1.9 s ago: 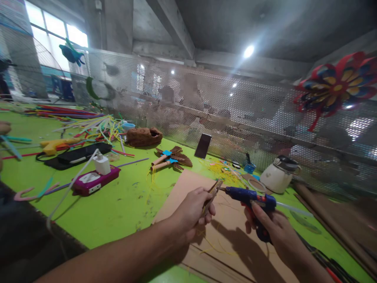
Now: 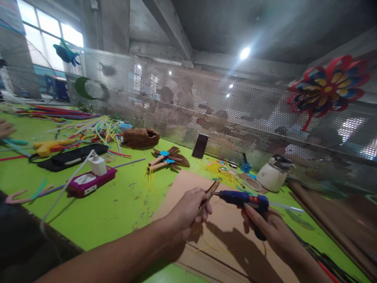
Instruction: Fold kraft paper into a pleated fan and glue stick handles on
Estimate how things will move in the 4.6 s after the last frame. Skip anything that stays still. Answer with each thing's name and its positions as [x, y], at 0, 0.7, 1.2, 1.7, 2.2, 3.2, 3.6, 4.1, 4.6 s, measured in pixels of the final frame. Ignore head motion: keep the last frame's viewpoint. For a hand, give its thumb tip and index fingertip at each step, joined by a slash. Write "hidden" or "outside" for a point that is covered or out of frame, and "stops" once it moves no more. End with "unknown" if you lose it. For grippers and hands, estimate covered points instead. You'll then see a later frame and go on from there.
pleated brown kraft paper strip: [208, 197] [208, 196] [207, 196] [214, 204] [219, 212] [214, 199] [221, 213] [223, 227] [221, 243]
left hand: [207, 199]/[210, 201] [207, 197]/[209, 200] [206, 197]/[209, 200] [214, 205]/[218, 209] [216, 215]/[222, 216] [215, 200]/[219, 200] [220, 212]/[226, 216] [222, 222]/[231, 231] [237, 230]/[241, 249]
right hand: [246, 208]/[249, 234] [252, 203]/[250, 221] [247, 202]/[247, 198] [241, 199]/[233, 186] [249, 196]/[244, 206] [254, 206]/[242, 191] [243, 210]/[226, 188] [244, 224]/[239, 225] [248, 233]/[237, 239]

